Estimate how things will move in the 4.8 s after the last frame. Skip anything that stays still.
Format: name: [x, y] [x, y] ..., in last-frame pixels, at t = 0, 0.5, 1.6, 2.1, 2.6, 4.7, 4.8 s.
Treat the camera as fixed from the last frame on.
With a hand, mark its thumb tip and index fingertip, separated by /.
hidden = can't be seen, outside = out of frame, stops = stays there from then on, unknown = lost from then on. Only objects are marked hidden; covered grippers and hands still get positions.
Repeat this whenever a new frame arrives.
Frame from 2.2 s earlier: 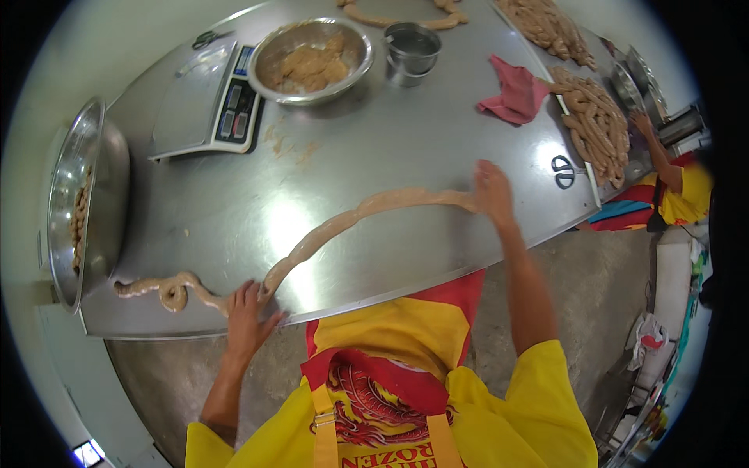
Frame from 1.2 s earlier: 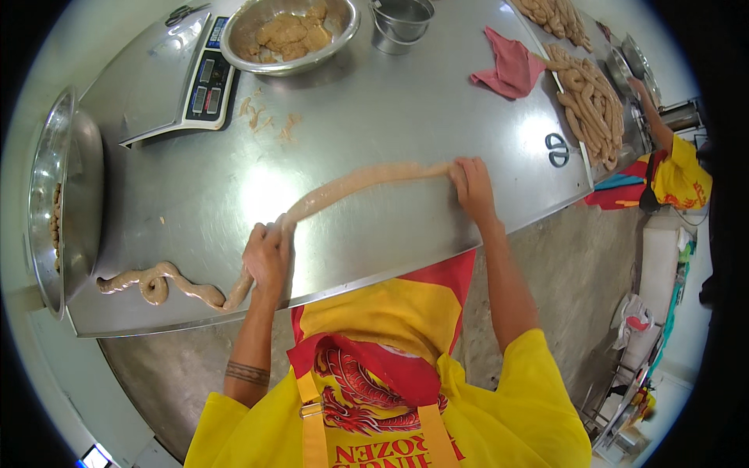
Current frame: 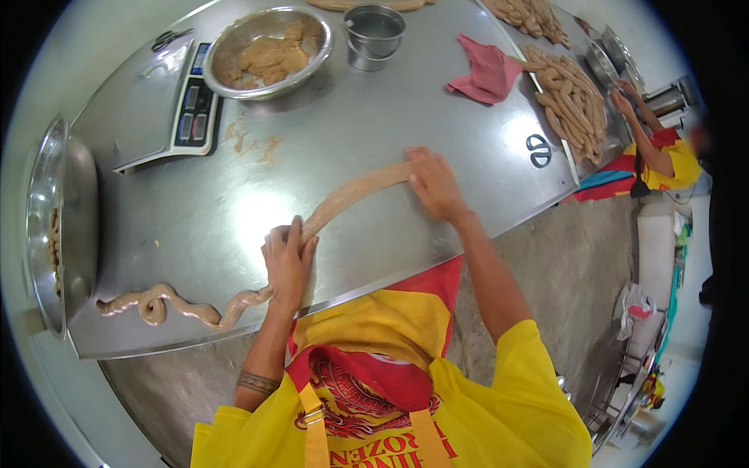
long stuffed sausage: [298, 241] [282, 266] [295, 246] [306, 227] [311, 216] [297, 251] [299, 252]
thin white string: hidden hidden [453, 221] [443, 206] [459, 232] [430, 266] [429, 277]
left hand: [309, 241]/[296, 222] [289, 275]/[283, 262] [306, 247]/[300, 230] [406, 186]/[408, 156] [404, 163]/[406, 149] [373, 187]/[376, 175] [373, 190]/[377, 181]
right hand: [414, 176]/[412, 150] [287, 261]/[275, 231] [322, 213]/[314, 186] [449, 181]/[463, 157] [519, 299]/[516, 297] [515, 367]/[507, 360] [510, 371]/[505, 367]

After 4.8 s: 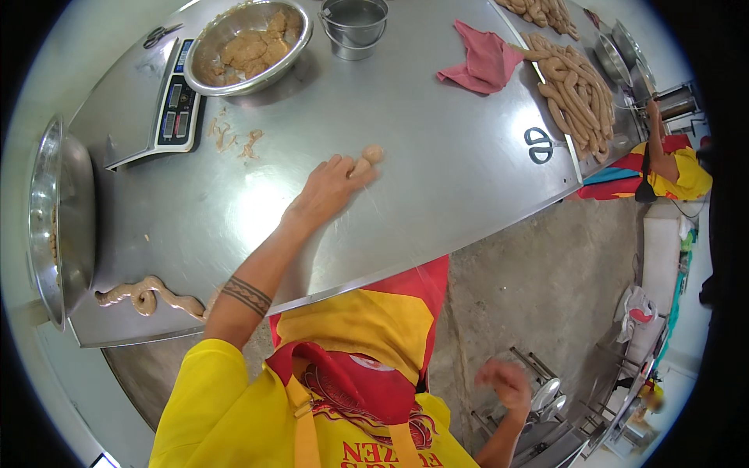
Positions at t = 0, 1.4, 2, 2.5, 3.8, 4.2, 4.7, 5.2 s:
long stuffed sausage: [279, 243] [272, 256] [265, 258] [266, 263] [273, 217] [268, 232] [271, 241] [273, 232]
thin white string: [419, 269] [432, 194] [400, 273] [428, 278] hidden [419, 206] stops
left hand: [355, 180]/[360, 171] [326, 201]/[334, 167] [327, 201]/[327, 191] [270, 287]/[254, 249] [227, 267]/[223, 271] [259, 259]/[253, 239] [271, 264]/[261, 254] [266, 260]/[264, 249]
right hand: [497, 373]/[491, 369] [517, 219]/[524, 202] [492, 374]/[481, 367] [519, 331]/[521, 328] [332, 14]/[352, 29] [286, 226]/[281, 202] [239, 269]/[230, 237] [282, 204]/[274, 174]

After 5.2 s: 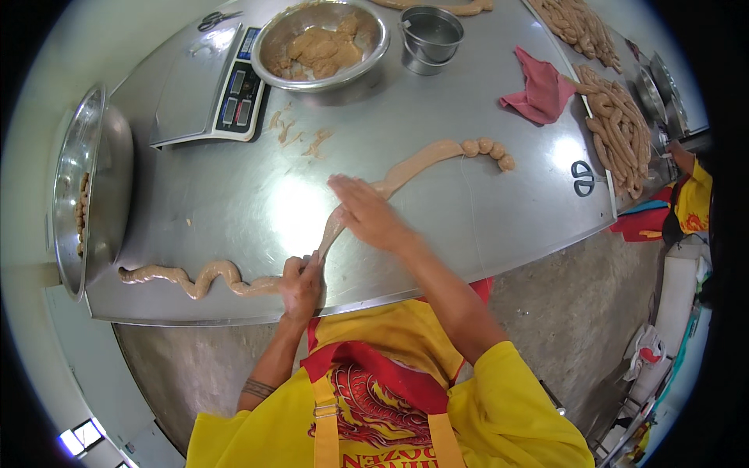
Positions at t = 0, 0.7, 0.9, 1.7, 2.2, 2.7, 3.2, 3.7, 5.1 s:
long stuffed sausage: [328, 239] [333, 227] [345, 217] [347, 215] [350, 203] [347, 207] [348, 224] [344, 217] [339, 229]
thin white string: [473, 228] [473, 228] [473, 228] [492, 246] [478, 263] [467, 275] [456, 287] [464, 194] [468, 289]
left hand: [315, 265]/[314, 254] [339, 236]/[338, 220] [345, 233]/[339, 219] [441, 194]/[456, 179] [447, 173]/[461, 168] [435, 169]/[431, 133] [428, 191]/[441, 184] [415, 190]/[413, 144] [408, 201]/[402, 203]
right hand: [341, 212]/[337, 181] [328, 217]/[320, 188] [351, 196]/[344, 167] [497, 267]/[510, 257] [515, 384]/[516, 377] [453, 175]/[457, 166] [498, 404]/[494, 400] [496, 191]/[502, 187] [515, 380]/[513, 373]

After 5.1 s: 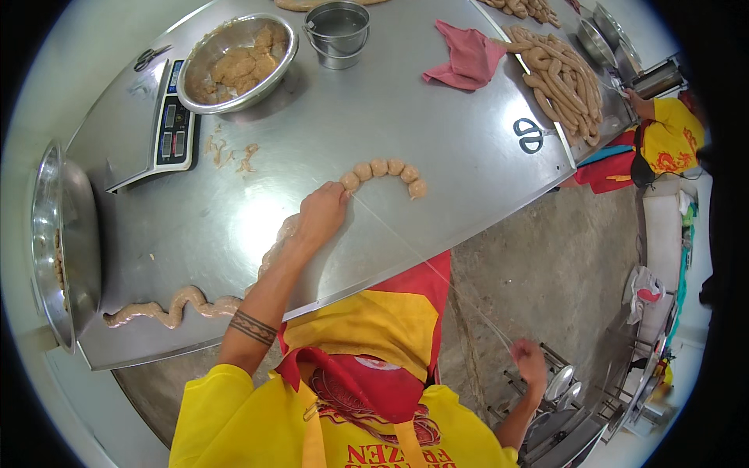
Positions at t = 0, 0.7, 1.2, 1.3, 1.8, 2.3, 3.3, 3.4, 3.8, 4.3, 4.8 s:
thin white string: [433, 269] [399, 230] [399, 230] [399, 230] [399, 230] [417, 259] [407, 266] [409, 267] [391, 255] [360, 233] [415, 268]
left hand: [346, 195]/[340, 198] [351, 187]/[349, 187] [349, 181]/[342, 187] [345, 181]/[339, 188] [332, 176]/[327, 182] [332, 175]/[327, 179] [341, 184]/[335, 186] [341, 188]/[335, 190] [336, 200]/[334, 186] [338, 197]/[338, 178] [351, 191]/[351, 174]
right hand: [501, 351]/[498, 344] [413, 167]/[419, 134] [527, 354]/[528, 345] [561, 314]/[572, 298] [366, 120]/[385, 120] [482, 366]/[479, 359] [447, 230]/[463, 204] [465, 306]/[474, 286] [564, 260]/[572, 243] [397, 302]/[400, 258] [488, 364]/[487, 362]

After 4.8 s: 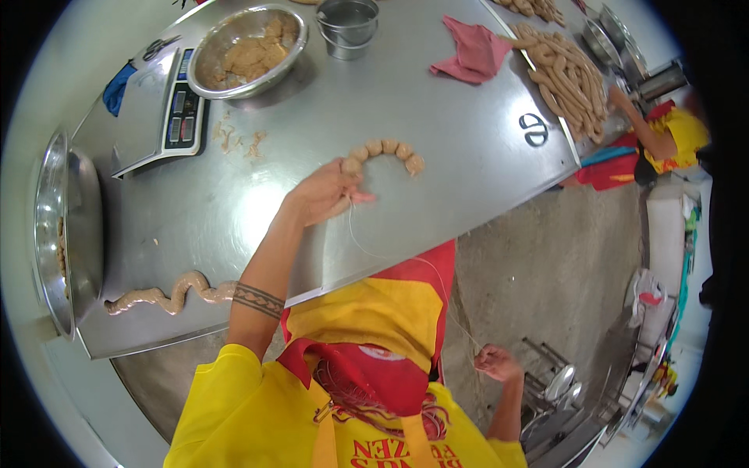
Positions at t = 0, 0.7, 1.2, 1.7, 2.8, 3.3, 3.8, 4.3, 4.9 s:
long stuffed sausage: [298, 232] [293, 241] [300, 242] [293, 242] [273, 255] [293, 192] [287, 215] [277, 231] [256, 211]
thin white string: [419, 260] [339, 227] [345, 219] [345, 235] [405, 201] stops
left hand: [357, 178]/[358, 162] [339, 182]/[329, 184] [349, 203]/[341, 178] [328, 177]/[327, 182] [212, 318]/[200, 309] [136, 272]/[128, 282] [237, 274]/[226, 272] [270, 275]/[259, 266] [220, 266]/[221, 262]
right hand: [490, 359]/[489, 357] [345, 255]/[339, 230] [530, 325]/[538, 310] [342, 267]/[329, 231] [455, 217]/[464, 195] [449, 130]/[446, 116] [328, 22]/[348, 27] [272, 221]/[261, 200] [360, 136]/[341, 121]

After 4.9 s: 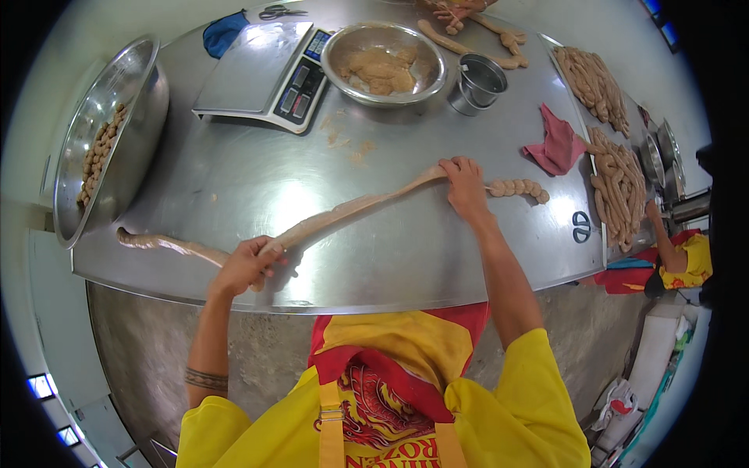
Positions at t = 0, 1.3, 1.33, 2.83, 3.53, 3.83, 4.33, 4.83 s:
long stuffed sausage: [339, 213] [346, 224] [346, 225] [335, 236] [349, 225] [343, 221] [368, 209] [394, 198]
left hand: [283, 251]/[281, 247] [336, 251]/[324, 231] [334, 251]/[325, 233] [308, 267]/[306, 257] [309, 264]/[308, 252] [299, 263]/[299, 251] [353, 228]/[349, 204] [400, 224]/[406, 199]
right hand: [451, 184]/[440, 164] [356, 204]/[358, 181] [334, 217]/[334, 194] [295, 257]/[293, 224] [318, 253]/[314, 223] [352, 214]/[352, 186] [362, 206]/[363, 178] [481, 276]/[489, 268]

